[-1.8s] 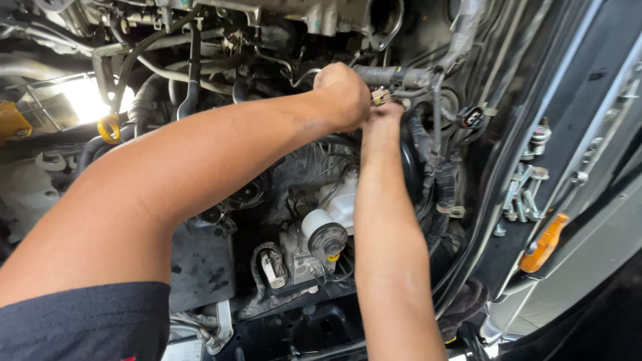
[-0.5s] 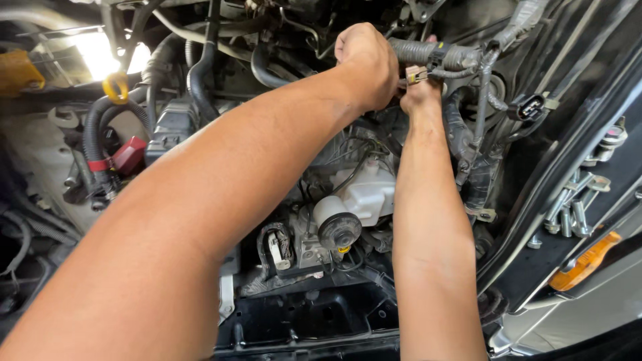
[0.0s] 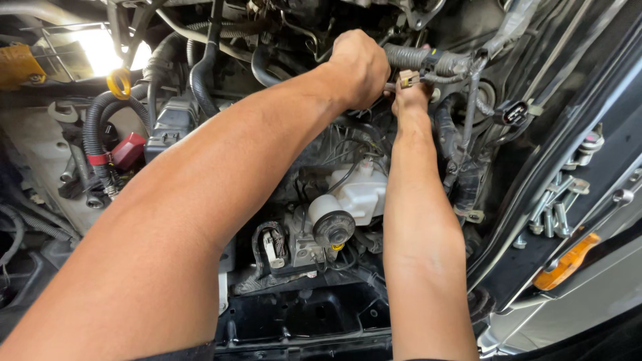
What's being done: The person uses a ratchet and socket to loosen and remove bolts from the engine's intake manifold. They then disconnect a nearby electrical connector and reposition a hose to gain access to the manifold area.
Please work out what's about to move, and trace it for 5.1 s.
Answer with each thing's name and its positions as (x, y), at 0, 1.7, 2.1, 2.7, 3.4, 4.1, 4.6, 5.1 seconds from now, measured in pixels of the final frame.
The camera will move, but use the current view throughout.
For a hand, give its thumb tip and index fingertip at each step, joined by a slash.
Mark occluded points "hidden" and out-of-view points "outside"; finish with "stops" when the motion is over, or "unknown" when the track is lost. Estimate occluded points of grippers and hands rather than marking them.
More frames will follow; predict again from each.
chrome ratchet wrench: (389, 87) (356, 76) (370, 89) (355, 69) (365, 71) (298, 120) (45, 152) (65, 148)
left hand: (361, 89)/(359, 83) (335, 83)/(328, 78) (331, 94)/(332, 88) (356, 104)/(344, 77) (408, 87)/(404, 90) (354, 123)/(354, 119) (65, 149)/(43, 162) (86, 143)/(71, 157)
right hand: (423, 40)/(407, 43) (405, 45)/(411, 34) (414, 56)/(426, 42) (430, 45)/(428, 35) (442, 42)/(436, 32) (416, 49)/(414, 48) (419, 55)/(421, 55) (417, 57)/(410, 61)

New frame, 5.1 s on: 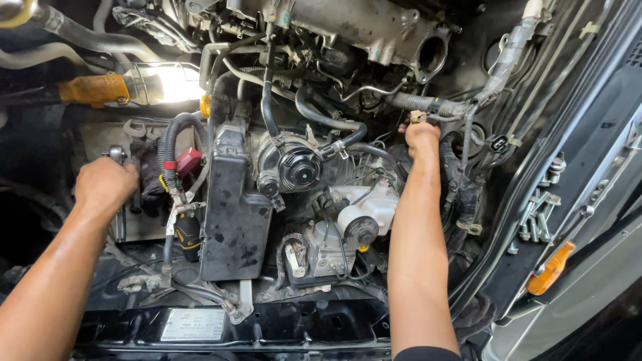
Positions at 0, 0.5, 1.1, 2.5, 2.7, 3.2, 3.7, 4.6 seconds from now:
chrome ratchet wrench: (116, 163) (119, 165) (130, 186) stops
left hand: (134, 160)/(116, 172) (140, 164)/(112, 173) (389, 21)/(388, 45) (387, 21)/(392, 41) (388, 21)/(393, 42) (389, 26)/(393, 47) stops
right hand: (414, 109)/(408, 112) (412, 112)/(404, 111) (410, 104)/(409, 106) (415, 98)/(417, 101) (419, 99)/(422, 100) (425, 93)/(432, 93) (422, 94)/(423, 94) (432, 85)/(424, 90)

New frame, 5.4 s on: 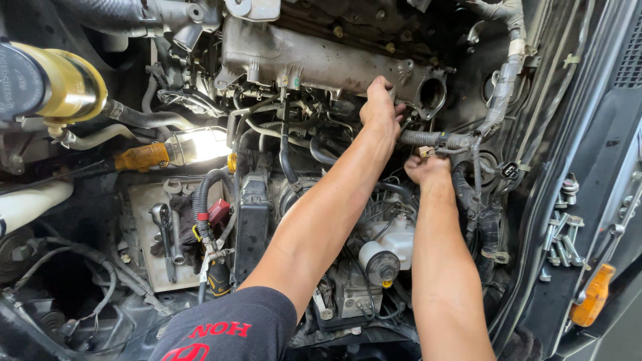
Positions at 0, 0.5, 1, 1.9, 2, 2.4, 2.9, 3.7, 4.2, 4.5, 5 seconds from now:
right hand: (441, 141)/(428, 139) (447, 139)/(438, 128) (436, 135)/(438, 135) (429, 136)/(424, 137) (426, 139)/(423, 139) (416, 148)/(425, 140) (426, 143)/(422, 142) (419, 148)/(422, 150) (418, 145)/(424, 144) (428, 140)/(430, 139) (431, 136)/(432, 134)

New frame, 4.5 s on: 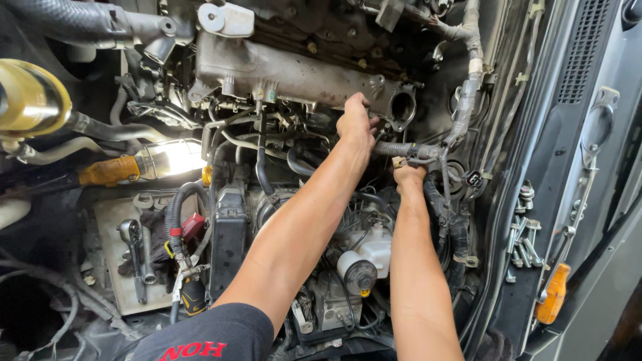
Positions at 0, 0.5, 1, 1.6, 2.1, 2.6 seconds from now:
right hand: (401, 150)/(403, 149) (404, 146)/(405, 144) (413, 141)/(414, 138) (406, 139)/(414, 134) (406, 131)/(413, 134) (412, 130)/(410, 132)

